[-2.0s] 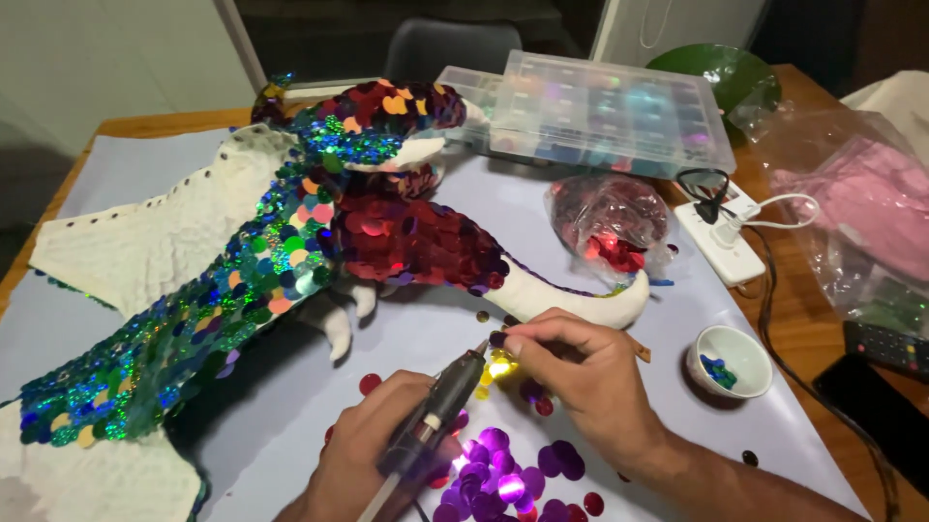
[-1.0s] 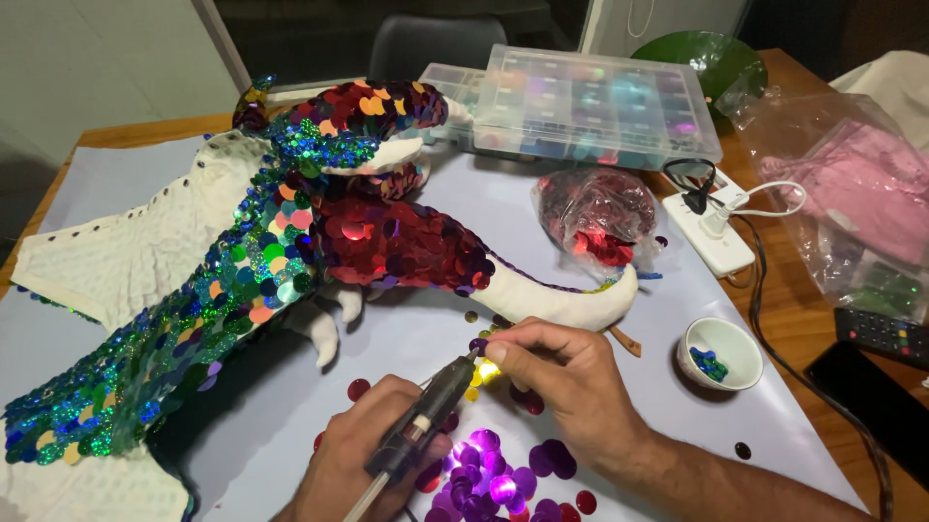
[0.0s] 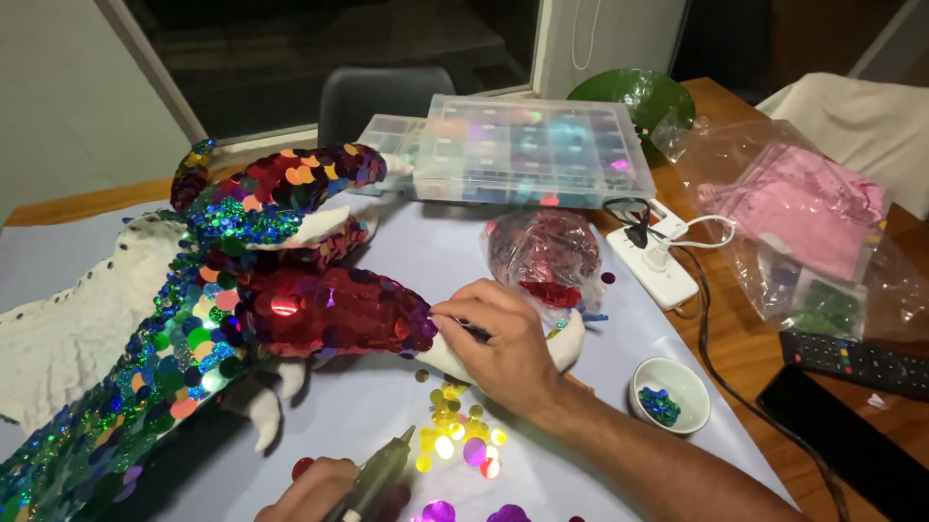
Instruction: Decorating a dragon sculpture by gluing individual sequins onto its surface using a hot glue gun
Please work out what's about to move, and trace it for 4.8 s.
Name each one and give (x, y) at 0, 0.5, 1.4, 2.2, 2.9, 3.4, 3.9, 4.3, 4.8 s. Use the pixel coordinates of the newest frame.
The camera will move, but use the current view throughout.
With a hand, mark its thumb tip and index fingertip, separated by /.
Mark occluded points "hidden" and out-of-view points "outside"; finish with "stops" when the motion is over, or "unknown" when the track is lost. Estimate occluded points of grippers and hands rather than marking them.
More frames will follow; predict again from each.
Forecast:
black hot glue gun: (369, 487) (369, 481) (334, 491) (344, 517) (331, 508) (348, 511) (345, 508) (347, 512) (353, 510)
purple sequin: hidden hidden hidden hidden (424, 486) (413, 428) (421, 440) (416, 433) (417, 430)
left hand: (398, 493)/(399, 496) (394, 513)/(397, 501) outside/(350, 485) outside/(351, 507) outside/(343, 509) outside/(358, 510) outside/(352, 503) outside/(356, 512) outside/(365, 510)
right hand: (435, 313)/(432, 309) (489, 324)/(440, 305) (493, 355)/(469, 342) outside (426, 476)/(420, 482) (422, 426)/(417, 430) (427, 442)/(418, 427) (426, 436)/(422, 437) (429, 432)/(421, 431)

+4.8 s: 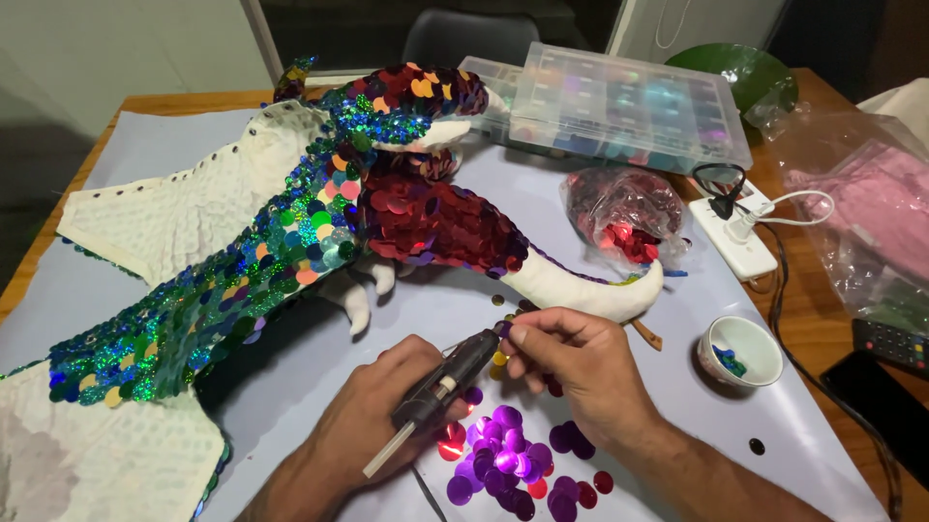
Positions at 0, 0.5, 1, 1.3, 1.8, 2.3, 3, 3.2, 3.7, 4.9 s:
black hot glue gun: (446, 380) (444, 379) (444, 379) (448, 382) (427, 365) (434, 369) (433, 370) (430, 367) (438, 375) (417, 354)
purple sequin: (502, 329) (502, 325) (503, 326) (505, 322) (497, 297) (501, 276) (504, 272) (503, 272) hidden hidden
purple sequin: hidden hidden hidden hidden hidden hidden hidden hidden (559, 443) (458, 382)
left hand: (467, 409)/(454, 383) (468, 407)/(445, 396) (465, 404)/(441, 398) (465, 409)/(439, 404) (452, 387)/(423, 386) (455, 396)/(435, 379) (453, 394)/(434, 376) (454, 394)/(435, 369) (456, 402)/(441, 372) (453, 384)/(446, 378)
right hand: (515, 331)/(506, 331) (516, 330)/(508, 329) (516, 330)/(508, 330) (518, 328)/(510, 325) (502, 306)/(518, 319) (499, 282)/(521, 308) (503, 290)/(506, 279) (536, 292)/(532, 287) (561, 446)/(549, 440) (464, 381)/(455, 379)

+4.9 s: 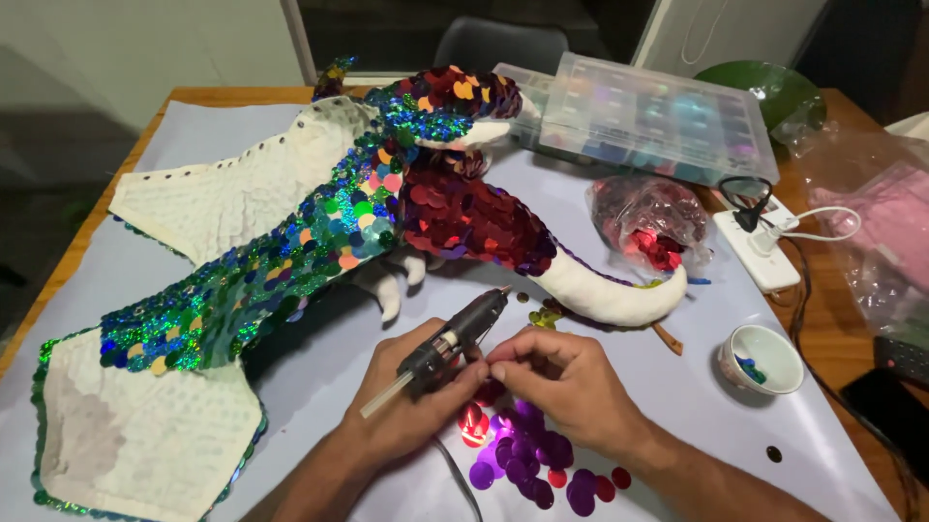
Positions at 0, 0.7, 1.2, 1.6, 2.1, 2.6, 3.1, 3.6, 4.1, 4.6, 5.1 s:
black hot glue gun: (451, 341) (466, 353) (478, 361) (477, 364) (475, 356) (473, 350) (476, 356) (477, 356) (476, 355) (472, 351) (467, 346)
purple sequin: (489, 370) (531, 307) (529, 310) (529, 310) (563, 291) (522, 280) (523, 281) (524, 280) (532, 270) (537, 263) (537, 263)
left hand: (486, 371)/(478, 365) (493, 379)/(482, 366) (501, 384)/(485, 379) (499, 388)/(490, 382) (496, 379)/(475, 378) (487, 379)/(470, 370) (492, 382)/(472, 369) (493, 381)/(470, 368) (491, 379)/(469, 366) (488, 376)/(466, 365) (484, 376)/(462, 362)
right hand: (495, 369)/(485, 366) (541, 318)/(533, 320) (542, 317)/(535, 320) (542, 318)/(536, 319) (570, 305)/(567, 305) (517, 293)/(530, 304) (516, 292)/(535, 309) (517, 288)/(536, 308) (532, 276)/(537, 283) (528, 277)/(563, 271) (534, 279)/(571, 252)

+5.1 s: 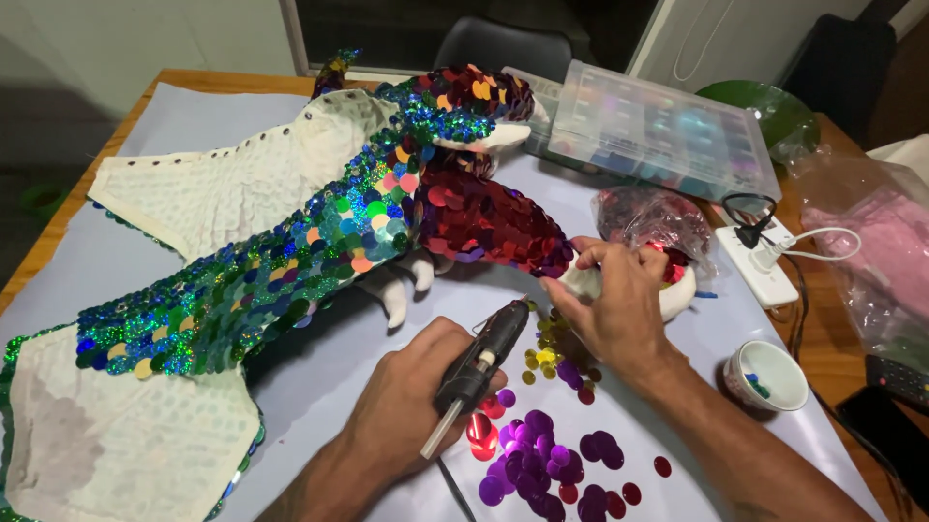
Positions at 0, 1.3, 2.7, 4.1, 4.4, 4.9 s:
black hot glue gun: (482, 357) (474, 349) (498, 376) (481, 352) (484, 358) (494, 382)
purple sequin: hidden hidden (547, 322) (561, 311) (540, 308) (605, 286)
left hand: (500, 388)/(477, 373) (493, 375)/(475, 357) (513, 404)/(494, 379) (498, 376)/(471, 368) (502, 381)/(476, 364) (473, 416)/(469, 379)
right hand: (543, 287)/(583, 262) (563, 429)/(556, 425) (558, 318)/(553, 330) (561, 312)/(570, 320) (536, 318)/(562, 338) (608, 299)/(617, 316)

